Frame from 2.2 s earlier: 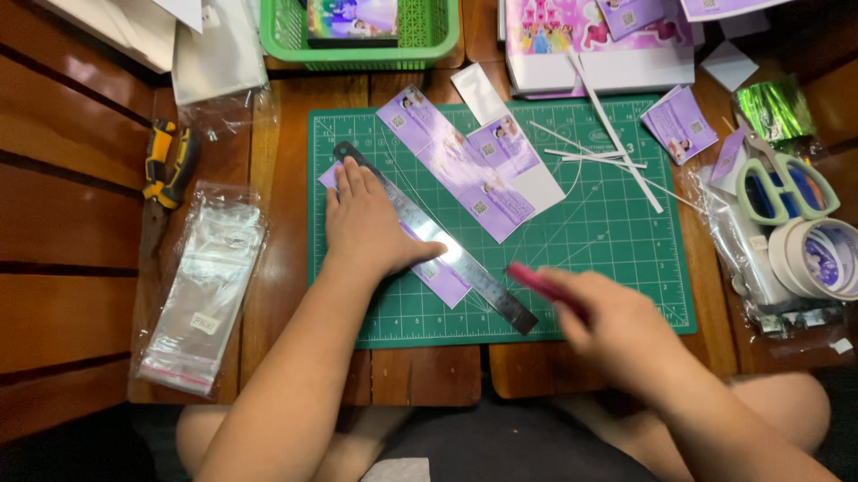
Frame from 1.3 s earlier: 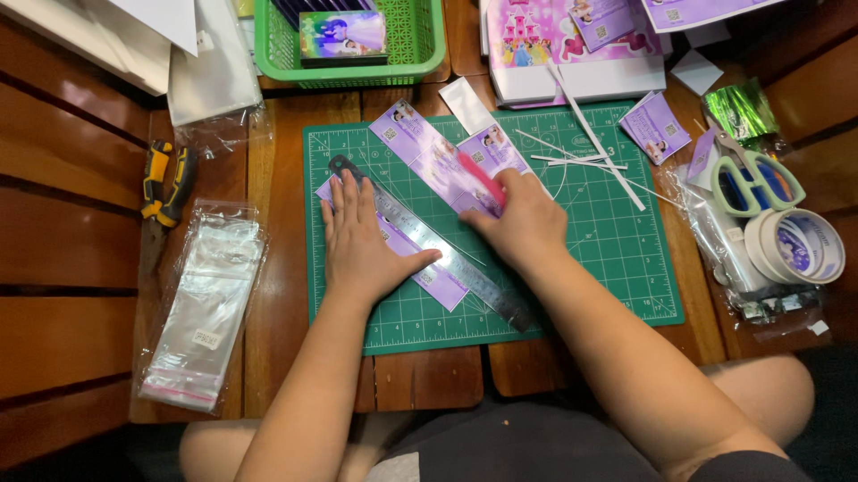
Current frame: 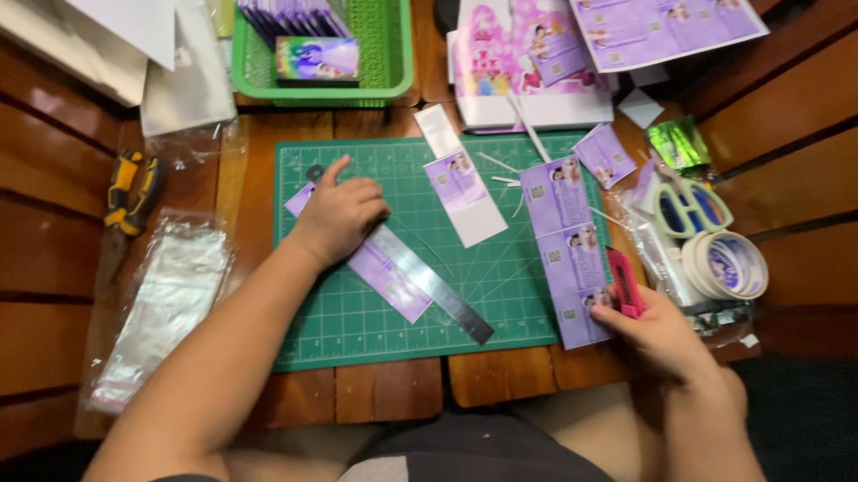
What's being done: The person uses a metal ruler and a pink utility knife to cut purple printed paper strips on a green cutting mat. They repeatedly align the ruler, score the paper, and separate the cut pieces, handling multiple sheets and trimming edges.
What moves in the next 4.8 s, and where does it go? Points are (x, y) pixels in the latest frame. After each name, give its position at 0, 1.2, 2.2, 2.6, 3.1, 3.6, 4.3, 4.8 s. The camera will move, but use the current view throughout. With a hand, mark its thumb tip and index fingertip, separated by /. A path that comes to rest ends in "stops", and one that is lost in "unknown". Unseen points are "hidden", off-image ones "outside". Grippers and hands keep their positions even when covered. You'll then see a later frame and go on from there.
pink utility knife: (623, 283) (642, 296) (639, 315) (640, 315) (641, 313) (640, 311) (561, 263) (461, 289)
purple printed paper strip: (568, 252) (605, 241) (598, 257) (599, 257) (600, 256) (600, 254) (516, 227) (287, 251)
large purple printed sheet: (664, 24) (664, 24) outside outside outside outside (675, 7) (675, 7)
thin white paper trimming: (413, 230) (564, 182) hidden hidden hidden hidden hidden hidden
left hand: (381, 208)/(384, 214) (574, 140)/(571, 139) (636, 15)/(632, 15) (620, 69)/(614, 61) (629, 28)/(615, 37) (643, 32)/(633, 27) (512, 248)/(502, 220) (291, 269)/(253, 247)
right hand: (595, 311)/(604, 306) (600, 308)/(611, 298) (596, 322)/(611, 315) (598, 319)/(612, 316) (598, 320)/(613, 315) (597, 319)/(613, 312) (525, 289)/(525, 272) (463, 326)/(463, 284)

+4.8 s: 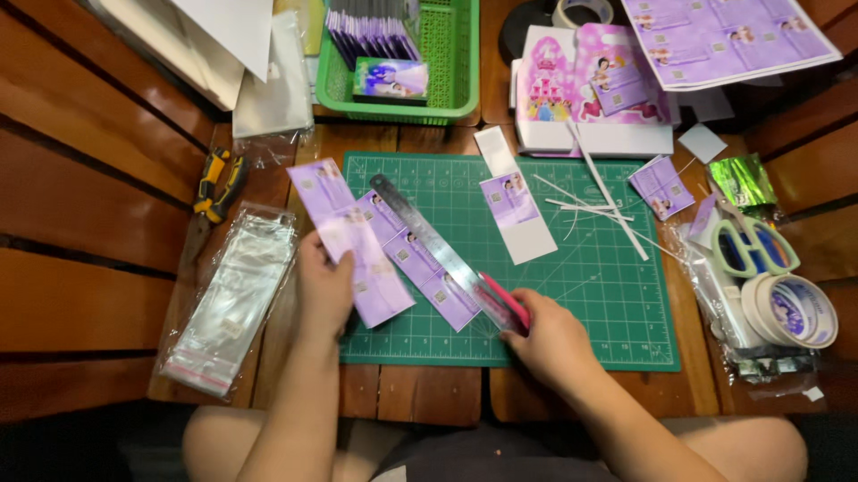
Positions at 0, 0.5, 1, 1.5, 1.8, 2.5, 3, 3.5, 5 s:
pink utility knife: (507, 303) (569, 298) (583, 297) (583, 296) (584, 299) (601, 305) (535, 317) (520, 341) (516, 342)
metal ruler: (446, 254) (505, 241) (522, 228) (525, 223) (524, 226) (544, 208) (478, 267) (472, 268) (468, 270)
purple printed paper strip: (351, 242) (397, 232) (401, 234) (448, 240) (363, 195) (417, 216) (447, 217) stops
purple printed paper strip: (418, 261) (418, 261) (418, 261) (469, 281) (349, 247) (302, 243) stops
left hand: (354, 258)/(323, 234) (414, 240)/(363, 183) (402, 228)/(371, 196) (440, 258)/(413, 227) (334, 203)/(336, 188) (381, 206)/(384, 202) (445, 225)/(438, 198) (464, 250)/(449, 210) (463, 249)/(450, 209)
right hand: (503, 339)/(509, 298) (536, 335)/(545, 322) (547, 325)/(558, 310) (545, 318)/(555, 306) (546, 322)/(554, 308) (564, 327)/(569, 302) (516, 347)/(519, 305) (516, 367)/(513, 313) (511, 372)/(512, 318)

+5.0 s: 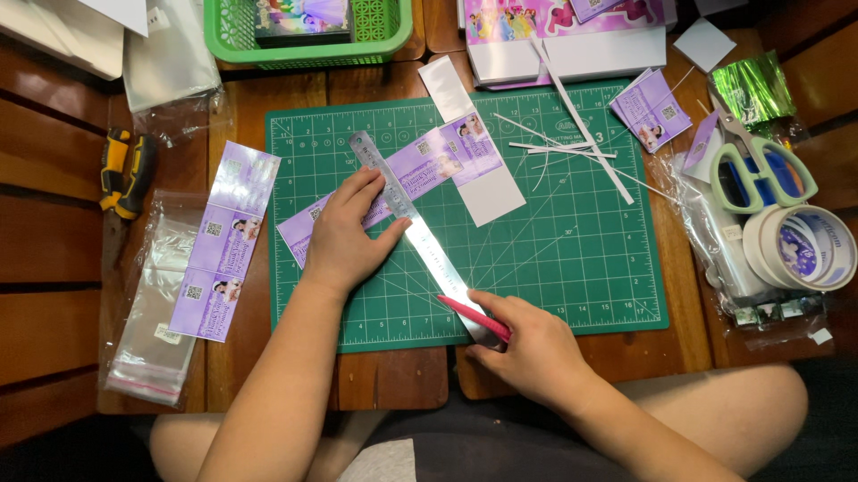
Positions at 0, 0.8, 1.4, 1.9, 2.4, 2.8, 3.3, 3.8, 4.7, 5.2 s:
pink utility knife: (477, 319) (477, 317) (476, 318) (490, 273) (397, 179) (386, 179) (397, 190) (445, 239) (493, 308) (481, 309)
purple printed paper strip: (385, 191) (385, 191) (383, 193) (384, 188) (384, 192) (383, 193) (383, 192) (342, 218) stops
left hand: (404, 223)/(381, 177) (403, 222)/(381, 178) (404, 223)/(382, 178) (409, 225)/(384, 181) (403, 224)/(384, 181) (397, 225)/(385, 178) (403, 223)/(384, 180) (410, 227)/(383, 181) (352, 241)/(309, 204) (354, 240)/(307, 207)
right hand: (475, 352)/(471, 292) (475, 353)/(469, 292) (474, 353)/(468, 292) (475, 297)/(473, 257) (402, 202)/(397, 165) (396, 209)/(392, 167) (405, 222)/(402, 183) (458, 267)/(445, 231) (507, 342)/(506, 311) (503, 348)/(500, 309)

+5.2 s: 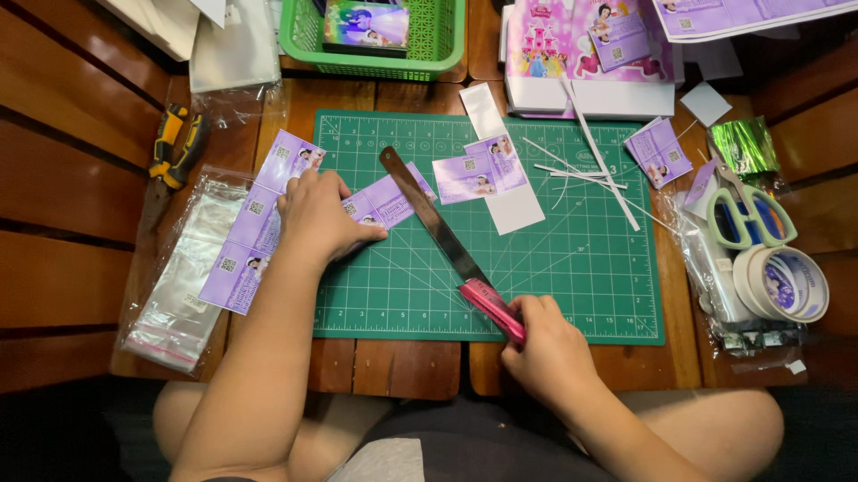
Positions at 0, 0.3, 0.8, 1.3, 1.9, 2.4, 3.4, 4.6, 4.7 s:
pink utility knife: (495, 311) (509, 302) (471, 308) (456, 319) (452, 321) stops
metal ruler: (444, 238) (445, 226) (431, 232) (414, 243) stops
purple printed paper strip: (374, 210) (377, 201) (393, 188) stops
left hand: (386, 233)/(346, 197) (371, 197)/(361, 183) (366, 194)/(371, 173) (399, 229)/(378, 184) stops
right hand: (514, 348)/(512, 312) (516, 332)/(506, 286) (473, 337)/(475, 282) (463, 347)/(461, 296) stops

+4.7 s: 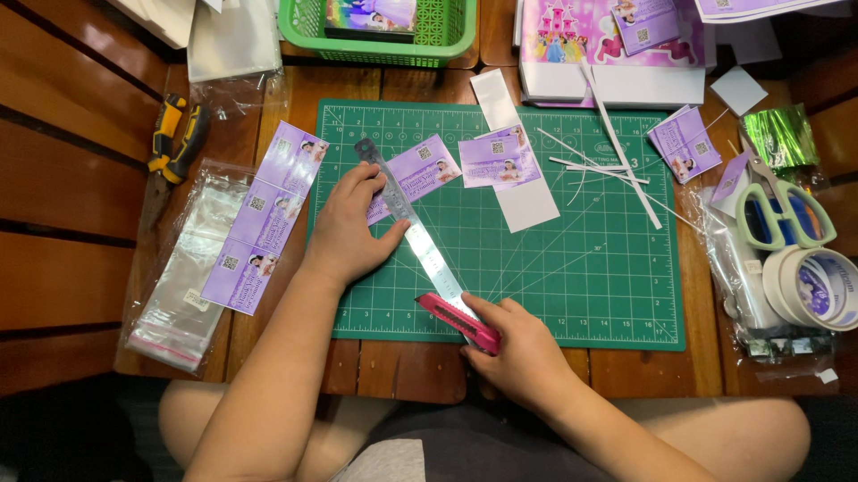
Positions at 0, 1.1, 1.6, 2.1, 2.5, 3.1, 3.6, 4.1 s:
pink utility knife: (459, 324) (395, 181) (391, 177) (437, 239) (473, 138) (428, 117) (513, 107) (508, 121)
metal ruler: (420, 242) (424, 254) (424, 253) (428, 255) (421, 270) stops
purple printed paper strip: (399, 182) (398, 183) (400, 182) (398, 182) (364, 202) (362, 199) (295, 182) (385, 169)
small purple printed card: (491, 163) (491, 163) (491, 163) (491, 163) (483, 162) (447, 156) (491, 154) (491, 161)
small purple printed card: hidden hidden hidden (423, 167) (423, 167) (419, 168) (492, 162) (491, 165)
left hand: (405, 223)/(385, 178) (401, 225)/(384, 183) (395, 223)/(386, 182) (406, 227)/(385, 186) (382, 237)/(338, 184) (378, 232)/(342, 185) (277, 172)/(268, 158) (362, 160)/(356, 138)
right hand: (469, 351)/(465, 294) (409, 207)/(401, 170) (401, 201)/(395, 170) (448, 262)/(434, 227) (472, 176)/(481, 148) (421, 172)/(442, 140) (492, 168)/(510, 130) (499, 189)/(512, 133)

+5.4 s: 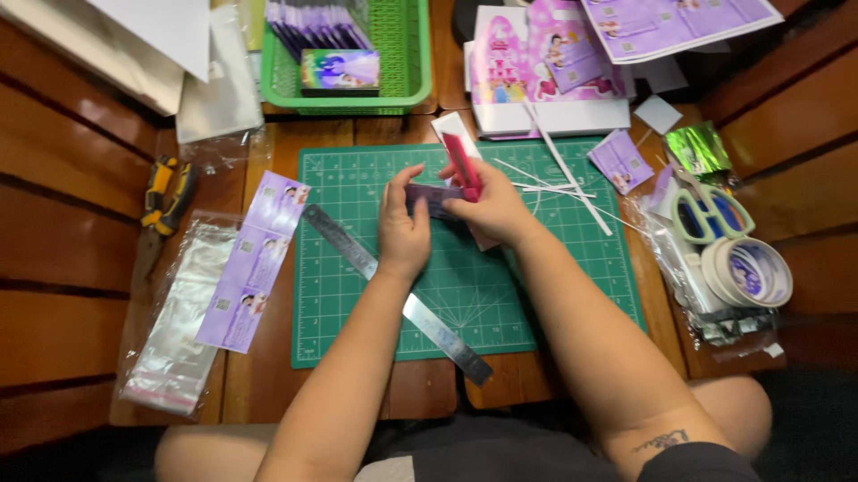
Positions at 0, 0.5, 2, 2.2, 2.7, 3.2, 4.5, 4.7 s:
pink utility knife: (463, 166) (503, 163) (682, 132) (643, 170) (451, 338) (487, 323) (480, 326) (484, 331)
metal ruler: (397, 293) (397, 293) (397, 293) (397, 293) (389, 283) (407, 277) (441, 254) (442, 257)
purple printed paper strip: (434, 199) (467, 189) (627, 164) stops
purple printed paper strip: (252, 261) (252, 261) (252, 261) (252, 261) (257, 263) (263, 231) (399, 214) (398, 215)
small purple printed card: (437, 201) (469, 190) (627, 164) stops
small purple printed card: (437, 202) (469, 191) (627, 164) stops
left hand: (420, 201)/(418, 167) (434, 191)/(423, 166) (547, 214)/(549, 184) (373, 227)/(357, 200) (279, 288)/(230, 267) (223, 252)/(223, 218) (412, 223)/(399, 194) (417, 231)/(399, 198)
right hand: (444, 207)/(443, 175) (480, 192)/(482, 174) (656, 158)/(682, 135) (612, 196)/(631, 169) (457, 368)/(455, 319) (493, 353)/(490, 332) (487, 347)/(480, 303) (492, 351)/(483, 307)

